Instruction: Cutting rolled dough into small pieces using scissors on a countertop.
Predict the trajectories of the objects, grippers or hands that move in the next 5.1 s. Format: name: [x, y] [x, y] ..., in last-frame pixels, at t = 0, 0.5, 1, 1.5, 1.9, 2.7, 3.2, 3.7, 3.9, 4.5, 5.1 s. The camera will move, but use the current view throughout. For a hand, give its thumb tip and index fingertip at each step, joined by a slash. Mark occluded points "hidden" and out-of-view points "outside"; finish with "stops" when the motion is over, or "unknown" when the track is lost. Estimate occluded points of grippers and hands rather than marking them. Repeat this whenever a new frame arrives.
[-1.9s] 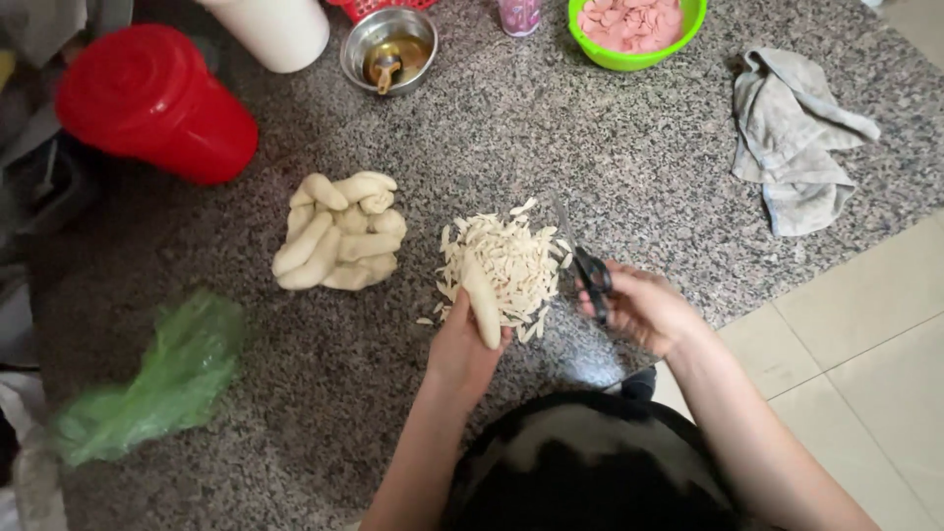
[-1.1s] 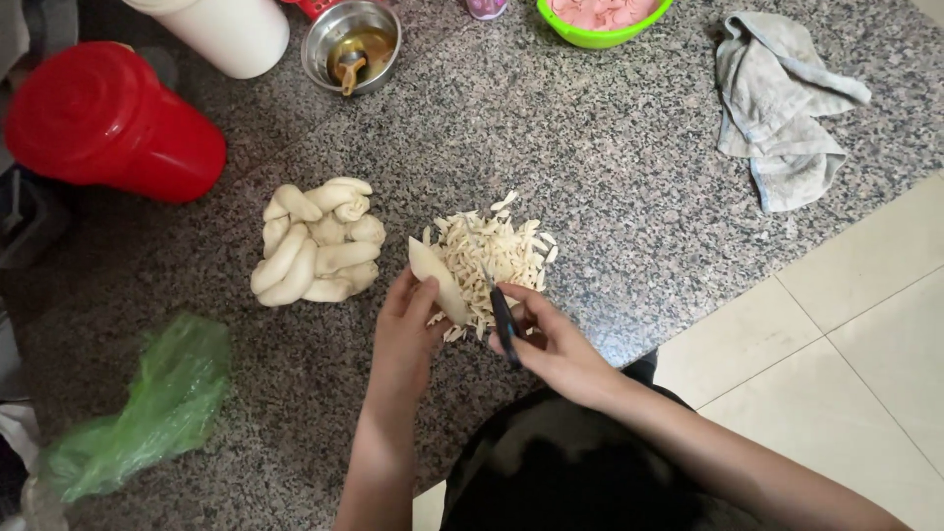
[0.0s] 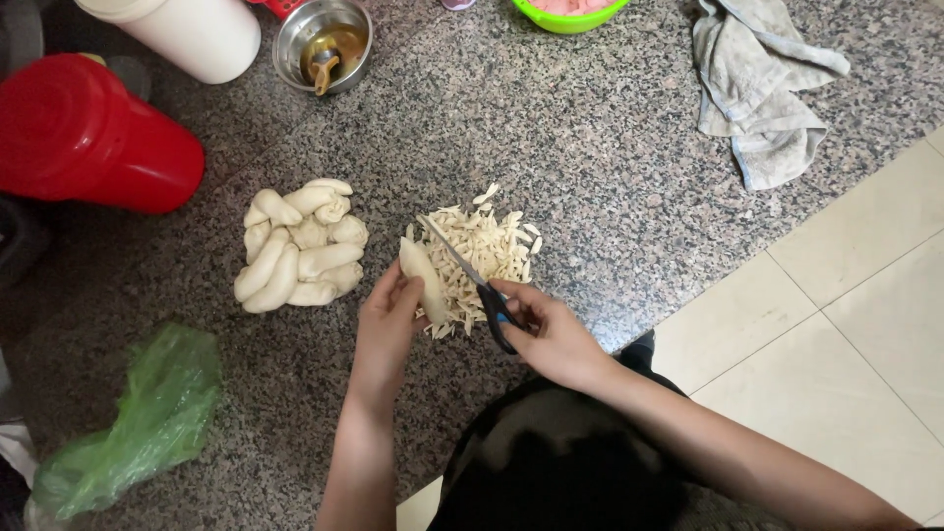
left hand: [417, 279]/[407, 256] [406, 283]/[410, 257] [412, 274]/[406, 260] [399, 278]/[397, 256] [406, 277]/[408, 267] [409, 271]/[412, 262] [397, 269]/[412, 259] [396, 262]/[406, 260] [411, 269]/[410, 263] [401, 267]/[410, 261] [408, 275]/[409, 264]
right hand: [502, 330]/[492, 286] [497, 340]/[483, 292] stops

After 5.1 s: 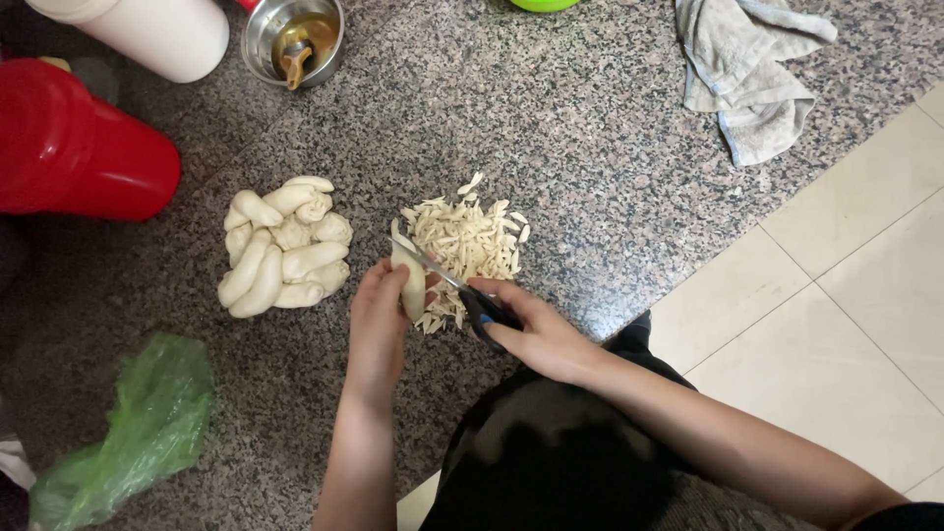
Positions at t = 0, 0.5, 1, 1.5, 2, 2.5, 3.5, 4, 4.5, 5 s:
left hand: [399, 269]/[400, 257] [388, 263]/[394, 256] [378, 264]/[393, 258] [401, 267]/[396, 260] [390, 267]/[397, 260] [390, 264]/[397, 262] [384, 266]/[397, 258] [383, 272]/[395, 270] [399, 264]/[418, 269] [387, 268]/[399, 260]

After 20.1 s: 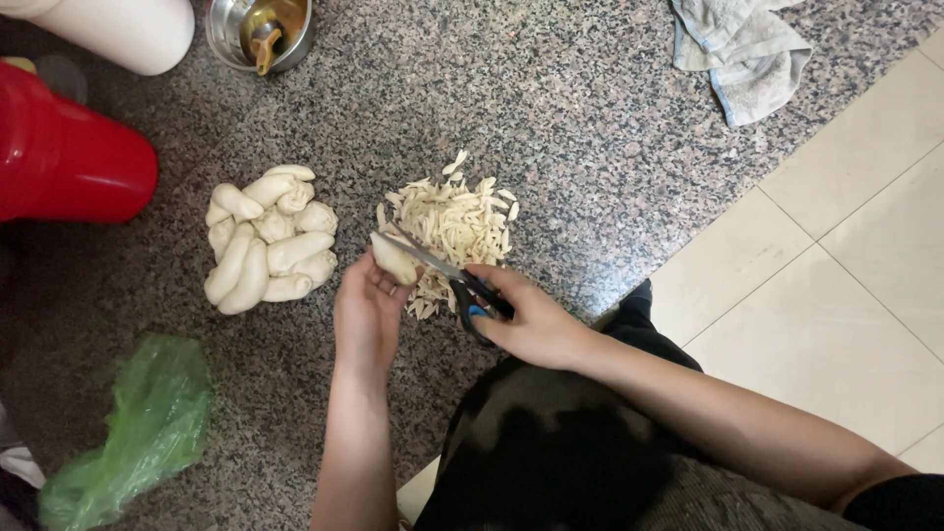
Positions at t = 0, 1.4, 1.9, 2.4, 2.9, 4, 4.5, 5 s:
left hand: [371, 257]/[388, 235] [390, 258]/[391, 238] [381, 254]/[387, 237] [376, 252]/[384, 236] [385, 254]/[388, 236] [383, 258]/[383, 237] [389, 257]/[386, 235] [394, 259]/[386, 239]

